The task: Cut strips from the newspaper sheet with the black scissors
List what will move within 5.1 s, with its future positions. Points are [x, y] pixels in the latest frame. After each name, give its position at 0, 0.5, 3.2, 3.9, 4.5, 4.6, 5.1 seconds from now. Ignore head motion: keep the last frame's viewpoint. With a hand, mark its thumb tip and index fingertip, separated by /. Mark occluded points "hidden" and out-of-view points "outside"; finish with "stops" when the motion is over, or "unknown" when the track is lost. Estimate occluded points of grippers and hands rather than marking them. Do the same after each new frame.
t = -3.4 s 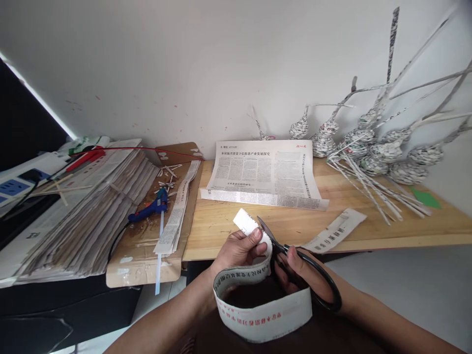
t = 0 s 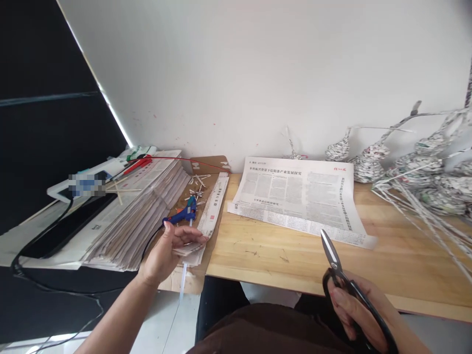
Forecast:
black scissors: [344, 281] [343, 285] hidden [335, 282] [335, 286] stops
left hand: [171, 222]/[199, 235] [199, 212]/[202, 216] [217, 207]/[216, 193] [225, 197]/[222, 190] [218, 195]/[221, 184] [220, 201]/[219, 189] [223, 224]/[212, 204]

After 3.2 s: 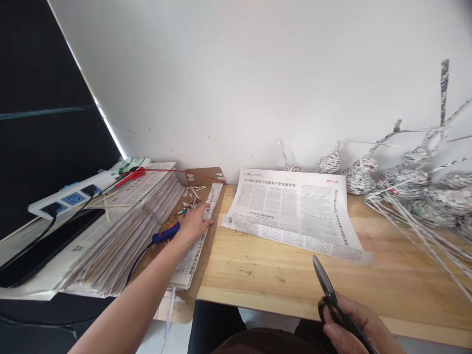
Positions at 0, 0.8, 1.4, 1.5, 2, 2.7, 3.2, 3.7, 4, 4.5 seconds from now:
black scissors: hidden [332, 304] [333, 308] [332, 309] [334, 312] [370, 276] [373, 261] [354, 245] [355, 243] [359, 246]
left hand: [211, 220]/[210, 205] [219, 208]/[216, 201] [211, 209]/[214, 197] [212, 215]/[211, 203] [214, 242]/[203, 220] [249, 257]/[254, 244] [274, 260]/[278, 239] [263, 253]/[264, 229] [245, 240]/[244, 222] [243, 241]/[247, 226]

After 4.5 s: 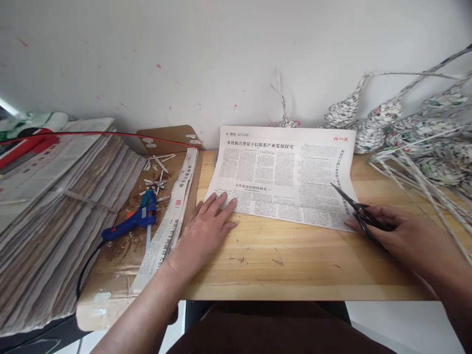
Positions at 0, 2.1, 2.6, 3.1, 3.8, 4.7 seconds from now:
black scissors: [361, 213] hidden hidden [392, 297] [406, 318] outside
newspaper sheet: [284, 176] [309, 226] [308, 227] [307, 227] [356, 254] [330, 244]
left hand: [232, 222]/[235, 202] [249, 278]/[256, 243] [237, 267]/[239, 232] [235, 263]/[234, 231] [308, 321]/[330, 305] [333, 306]/[311, 263]

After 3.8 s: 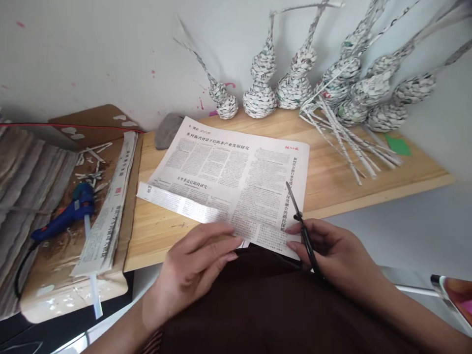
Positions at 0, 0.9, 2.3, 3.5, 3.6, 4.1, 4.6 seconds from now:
black scissors: [304, 232] [347, 279] [324, 266] [307, 256] [306, 254] [299, 253] [298, 252]
left hand: [229, 254]/[243, 237] [249, 238]/[242, 212] [251, 238]/[244, 214] [251, 240]/[245, 209] stops
right hand: [287, 243]/[287, 234] [337, 301]/[348, 291] [312, 286]/[324, 284] [296, 278]/[317, 270] [291, 278]/[307, 271] [281, 272]/[290, 272] [284, 278]/[295, 267]

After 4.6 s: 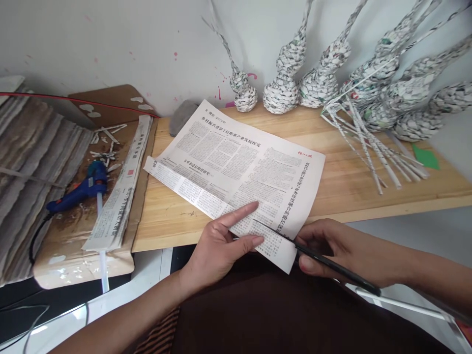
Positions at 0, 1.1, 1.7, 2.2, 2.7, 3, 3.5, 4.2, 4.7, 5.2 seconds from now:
black scissors: [313, 255] [309, 249] [319, 252] [326, 250] [300, 239] [296, 240] [299, 243] [295, 241] stops
newspaper sheet: [239, 181] [238, 180] [244, 180] [244, 180] [244, 180] [245, 181] [246, 184] [251, 187] [251, 186] [257, 189]
left hand: [265, 238]/[257, 203] [265, 237]/[258, 203] [244, 218]/[236, 195] [246, 222]/[240, 197] [242, 223]/[237, 196] [244, 222]/[239, 196] [248, 223]/[240, 196] [254, 229]/[240, 196] [254, 228]/[243, 195] [249, 220]/[241, 191]
right hand: [298, 279]/[306, 270] [293, 270]/[307, 269] [306, 272]/[320, 270] [300, 258]/[321, 274] [281, 253]/[303, 263] [273, 255]/[288, 261] [276, 252]/[292, 269] [272, 256]/[284, 257] [272, 256]/[292, 265] [271, 259]/[291, 258]

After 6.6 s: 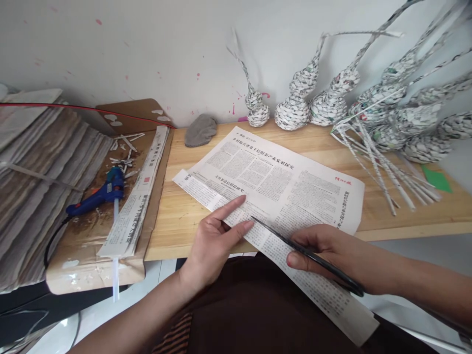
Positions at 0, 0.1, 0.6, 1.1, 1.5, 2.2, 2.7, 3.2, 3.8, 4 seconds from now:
black scissors: [304, 252] [307, 251] [301, 244] [298, 245] [290, 237] [295, 237] [287, 232] [281, 226] [280, 223] [279, 221]
newspaper sheet: [277, 200] [277, 200] [275, 196] [271, 194] [272, 194] [273, 193] [277, 193] [278, 193] stops
left hand: [253, 222]/[243, 196] [249, 217]/[238, 194] [255, 222]/[243, 194] [252, 221]/[241, 194] [255, 225]/[244, 195] [240, 211]/[232, 188] [244, 214]/[234, 189] [247, 214]/[237, 189] [232, 204]/[224, 184] [230, 205]/[223, 183]
right hand: [284, 263]/[311, 265] [286, 260]/[315, 263] [281, 254]/[306, 261] [282, 258]/[307, 259] [270, 248]/[290, 253] [278, 253]/[298, 253] [267, 243]/[287, 249] [261, 237]/[280, 242] [267, 237]/[290, 234] [261, 235]/[280, 237]

